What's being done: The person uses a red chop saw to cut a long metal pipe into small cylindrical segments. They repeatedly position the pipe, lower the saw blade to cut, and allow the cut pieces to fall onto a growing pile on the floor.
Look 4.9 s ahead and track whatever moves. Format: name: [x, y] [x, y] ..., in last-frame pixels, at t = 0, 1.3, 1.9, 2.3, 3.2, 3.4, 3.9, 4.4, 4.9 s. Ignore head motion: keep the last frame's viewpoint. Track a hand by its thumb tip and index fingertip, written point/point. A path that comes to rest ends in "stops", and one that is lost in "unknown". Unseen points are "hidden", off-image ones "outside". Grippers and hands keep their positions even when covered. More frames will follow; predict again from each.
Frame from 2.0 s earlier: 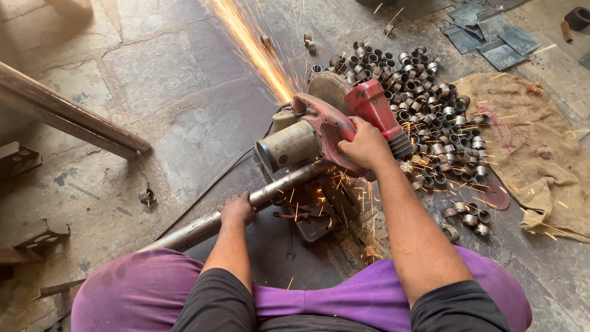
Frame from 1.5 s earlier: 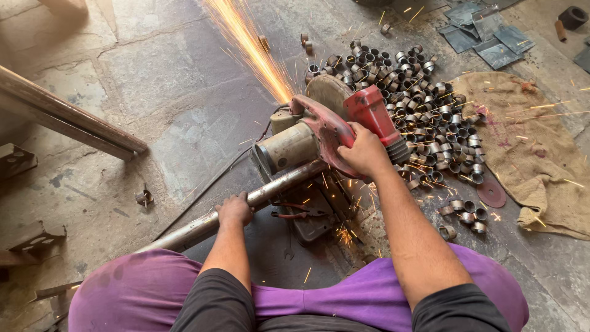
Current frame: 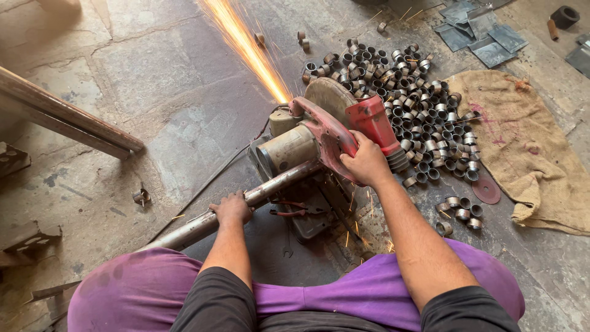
long metal pipe: [225, 212] [228, 212] [232, 210] [226, 212] [217, 204] [213, 206] [213, 204] [227, 211] [232, 207]
red chop saw: [327, 140] [314, 104] [314, 101] [314, 102] [315, 104] [315, 102] [315, 103] [315, 104] [317, 109]
left hand: [253, 209]/[240, 193] [241, 213]/[243, 197] [248, 211]/[254, 192] [252, 211]/[247, 188] [226, 208]/[226, 187] [235, 203]/[234, 181] [237, 201]/[238, 179] [238, 211]/[249, 189] [265, 201]/[256, 184]
right hand: [343, 155]/[347, 133] [324, 100]/[324, 91] [322, 100]/[324, 90] [323, 101]/[323, 89] [323, 101]/[323, 92] [323, 101]/[324, 91] [323, 102]/[324, 91] [321, 101]/[322, 92] [326, 106]/[327, 100]

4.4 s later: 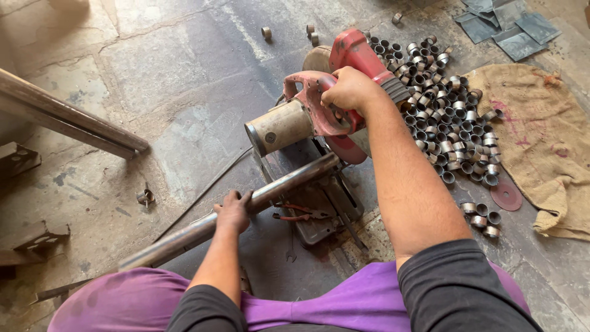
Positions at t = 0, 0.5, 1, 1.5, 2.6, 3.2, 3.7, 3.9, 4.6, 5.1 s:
red chop saw: [319, 106] [321, 112] [323, 119] [323, 121] [325, 123] [327, 127] [327, 130] [328, 132] [329, 136] [329, 139]
left hand: [240, 215]/[251, 192] [267, 205]/[259, 187] stops
right hand: [326, 103]/[328, 93] [331, 109]/[333, 101] [334, 119]/[336, 113] [336, 121]/[338, 113] [339, 125]/[342, 114] [341, 130]/[343, 119] [342, 134]/[344, 119] [341, 136]/[344, 121] [345, 142]/[348, 127] [345, 146]/[349, 130]

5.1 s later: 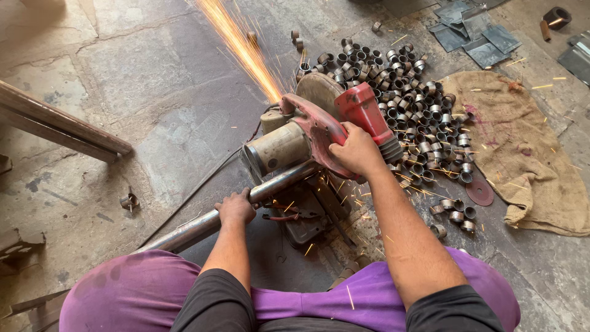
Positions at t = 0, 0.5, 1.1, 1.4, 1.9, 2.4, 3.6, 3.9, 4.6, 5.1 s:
red chop saw: [317, 139] [318, 141] [319, 144] [320, 146] [320, 147] [322, 149] [303, 100] [301, 100] [302, 107] [306, 117]
left hand: [254, 207]/[248, 189] [255, 207]/[248, 190] [253, 208]/[243, 192] [257, 209]/[243, 191] [256, 210]/[245, 195] [258, 211]/[246, 197] [230, 215]/[233, 199] [237, 209]/[238, 193] [243, 210]/[237, 193] [243, 209]/[237, 192]
right hand: [333, 146]/[336, 130] [333, 150]/[337, 133] [335, 156]/[340, 139] [336, 159]/[341, 141] [337, 161]/[343, 144] [338, 162]/[344, 144] [312, 91]/[317, 86] [310, 92]/[316, 87] [312, 101]/[318, 99] [316, 114]/[319, 108]

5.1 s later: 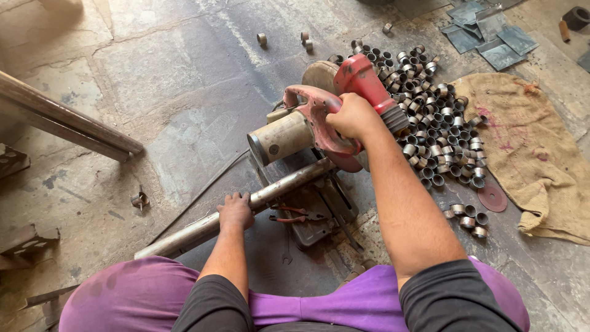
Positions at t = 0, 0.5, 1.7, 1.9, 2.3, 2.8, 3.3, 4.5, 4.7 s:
red chop saw: [320, 123] [323, 125] [325, 128] [325, 129] [325, 132] [327, 135] [328, 139] [330, 148] [330, 149]
right hand: [331, 120]/[334, 113] [333, 124]/[338, 113] [336, 128]/[342, 117] [337, 131]/[342, 119] [337, 133]/[344, 122] [339, 137]/[344, 123] [340, 143]/[347, 130] [344, 157]/[352, 141] [345, 159]/[352, 144]

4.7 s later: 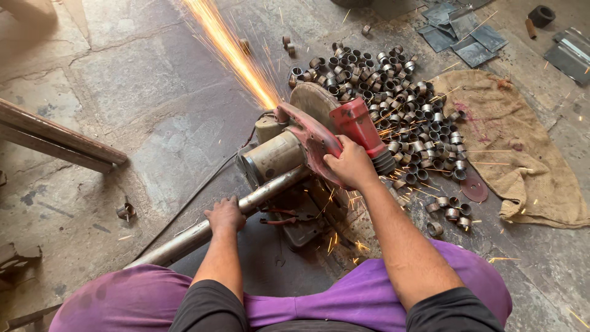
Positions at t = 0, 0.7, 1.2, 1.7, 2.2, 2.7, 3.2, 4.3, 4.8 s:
red chop saw: [312, 148] [312, 149] [313, 150] [315, 153] [300, 109] [297, 108] [300, 115] [305, 121] [306, 123]
left hand: [241, 218]/[236, 201] [242, 218]/[236, 202] [245, 218]/[237, 203] [245, 215]/[238, 200] [236, 218]/[232, 187] [241, 212]/[240, 194] stops
right hand: [326, 157]/[333, 141] [327, 160]/[334, 144] [329, 161]/[337, 144] [333, 168]/[340, 151] [303, 101]/[310, 95] [303, 101]/[310, 94] [307, 107]/[312, 102] [311, 120]/[315, 113] [314, 121]/[319, 111]

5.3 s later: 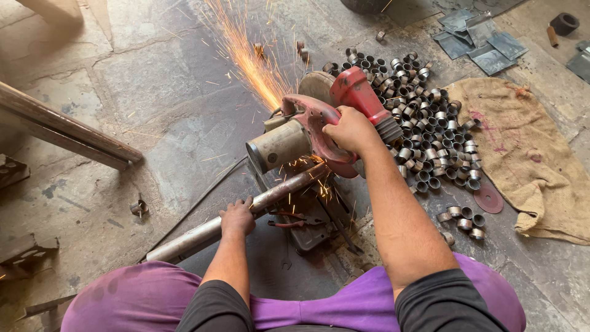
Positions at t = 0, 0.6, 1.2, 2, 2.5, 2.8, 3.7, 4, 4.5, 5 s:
red chop saw: [319, 132] [319, 133] [320, 137] [321, 143] [321, 146] [322, 147] [323, 152] [324, 153] stops
right hand: [327, 130]/[334, 119] [329, 133]/[336, 123] [330, 137]/[337, 127] [332, 145]/[339, 131] [334, 149]/[341, 134] [334, 152]/[343, 137] [336, 161]/[343, 146] [337, 163]/[345, 147] [338, 165]/[346, 148] [340, 166]/[348, 151]

